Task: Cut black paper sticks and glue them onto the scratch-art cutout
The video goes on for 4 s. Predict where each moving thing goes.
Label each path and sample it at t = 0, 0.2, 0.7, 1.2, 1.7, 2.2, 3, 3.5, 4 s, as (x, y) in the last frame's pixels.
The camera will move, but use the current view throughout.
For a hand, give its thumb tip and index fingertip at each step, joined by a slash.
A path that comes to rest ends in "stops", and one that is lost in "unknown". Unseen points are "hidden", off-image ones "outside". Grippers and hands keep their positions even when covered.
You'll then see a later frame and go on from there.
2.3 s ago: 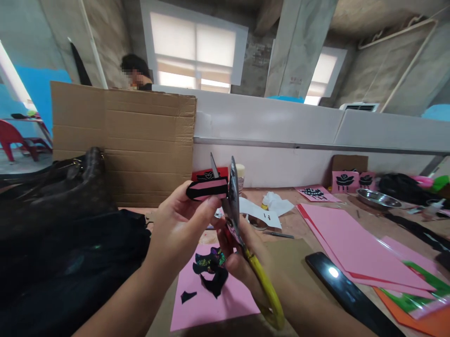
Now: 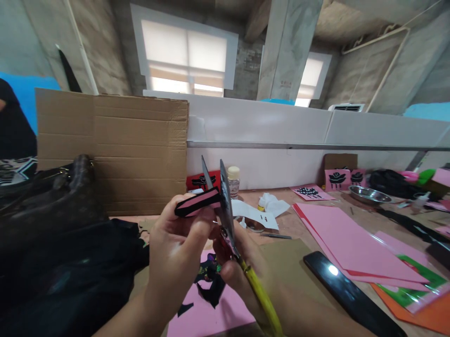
pink and black paper strip: (198, 202) (197, 201) (195, 201) (195, 191) (196, 192) (192, 190) (200, 190) stops
left hand: (217, 205)/(210, 205) (213, 205)/(209, 206) (217, 204)/(210, 206) (208, 197)/(206, 201) (211, 202)/(209, 202) (205, 196)/(202, 204) (202, 201)/(194, 212) (199, 199)/(193, 210) (201, 204)/(197, 211)
right hand: (209, 272)/(209, 245) (204, 272)/(207, 245) (211, 269)/(209, 245) (207, 268)/(206, 250) (209, 271)/(205, 248) (201, 265)/(205, 250) (209, 285)/(204, 254) (200, 279)/(204, 256) (196, 281)/(205, 256)

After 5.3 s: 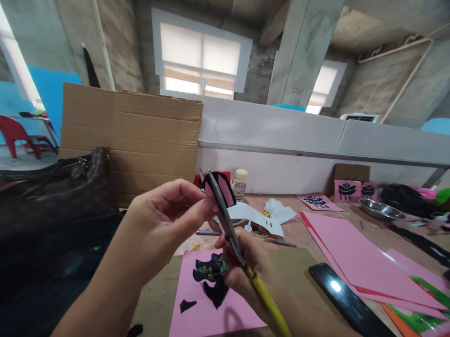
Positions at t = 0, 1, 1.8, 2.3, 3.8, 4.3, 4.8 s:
pink and black paper strip: (218, 190) (217, 189) (216, 189) (215, 188) (214, 190) (210, 192) (212, 206)
left hand: (221, 202)/(214, 212) (215, 199)/(213, 208) (215, 198)/(211, 209) (215, 199)/(211, 211) (216, 199)/(211, 209) (206, 192)/(204, 204) (215, 207)/(205, 215)
right hand: (206, 276)/(227, 260) (211, 275)/(224, 259) (210, 278)/(222, 260) (209, 276)/(219, 256) (212, 290)/(224, 269) (215, 291)/(217, 267) (218, 297)/(221, 266)

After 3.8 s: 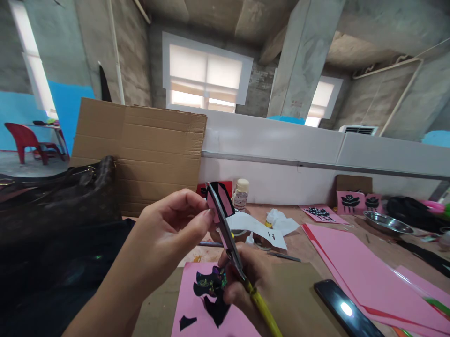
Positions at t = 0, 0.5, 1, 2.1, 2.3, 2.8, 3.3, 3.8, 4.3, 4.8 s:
yellow-handled scissors: (238, 264) (236, 266) (237, 266) (240, 265) (241, 265) (240, 264) (241, 264) (264, 245) (271, 244) (278, 239)
pink and black paper strip: (219, 201) (216, 202) (217, 216) (222, 222) (222, 221) (222, 222) (221, 221) (224, 219) (242, 241) (243, 242)
left hand: (221, 210)/(216, 219) (212, 203)/(209, 214) (220, 217)/(210, 225) (229, 226)/(221, 231) (230, 226)/(220, 232) (230, 222)/(219, 231) (230, 220)/(217, 229) (226, 221)/(223, 220) (246, 246)/(249, 246) (243, 237)/(242, 245)
right hand: (216, 303)/(227, 281) (218, 304)/(220, 279) (221, 310)/(225, 278) (224, 287)/(220, 268) (227, 288)/(220, 267) (224, 287)/(219, 267) (220, 290)/(222, 268) (241, 252)/(236, 244) (237, 246)/(240, 232) (240, 250)/(247, 232)

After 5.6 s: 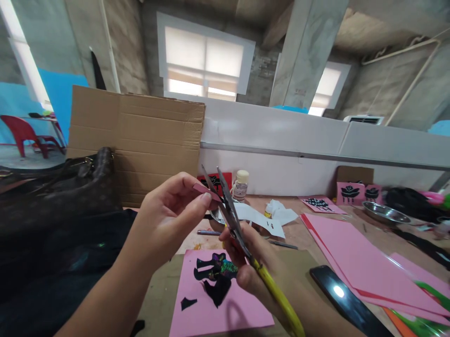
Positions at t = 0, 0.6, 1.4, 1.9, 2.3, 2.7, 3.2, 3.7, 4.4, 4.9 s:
yellow-handled scissors: (245, 249) (247, 249) (248, 250) (248, 251) (248, 252) (248, 252) (248, 253) hidden (288, 279) (291, 290)
left hand: (208, 193)/(206, 198) (212, 196)/(209, 202) (214, 194)/(208, 202) (211, 193)/(205, 202) (211, 195)/(205, 203) (208, 197)/(203, 205) (209, 195)/(205, 203) (206, 197)/(202, 202) (227, 269)/(221, 276) (202, 329)/outside
right hand: (222, 281)/(220, 248) (226, 271)/(221, 251) (226, 272)/(223, 252) (231, 269)/(222, 254) (229, 273)/(224, 257) (228, 273)/(223, 258) (223, 271)/(223, 255) (237, 245)/(237, 233) (272, 274)/(267, 252) (292, 279)/(273, 256)

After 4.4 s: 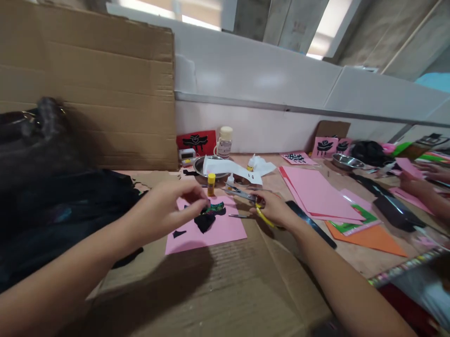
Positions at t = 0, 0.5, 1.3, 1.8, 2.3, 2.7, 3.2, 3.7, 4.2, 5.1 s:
yellow-handled scissors: (255, 201) (257, 208) (250, 223) stops
left hand: (205, 203)/(201, 209) (191, 247)/(190, 254) (192, 248)/(191, 254) (192, 249)/(190, 255) (193, 250)/(191, 253) (192, 251)/(192, 253) (192, 249)/(189, 253) (191, 249)/(188, 253) (191, 250)/(189, 255) (193, 250)/(189, 257)
right hand: (249, 210)/(246, 196) (265, 212)/(251, 198) (233, 182)/(236, 178) (238, 175)/(242, 171) (213, 192)/(215, 185) unknown

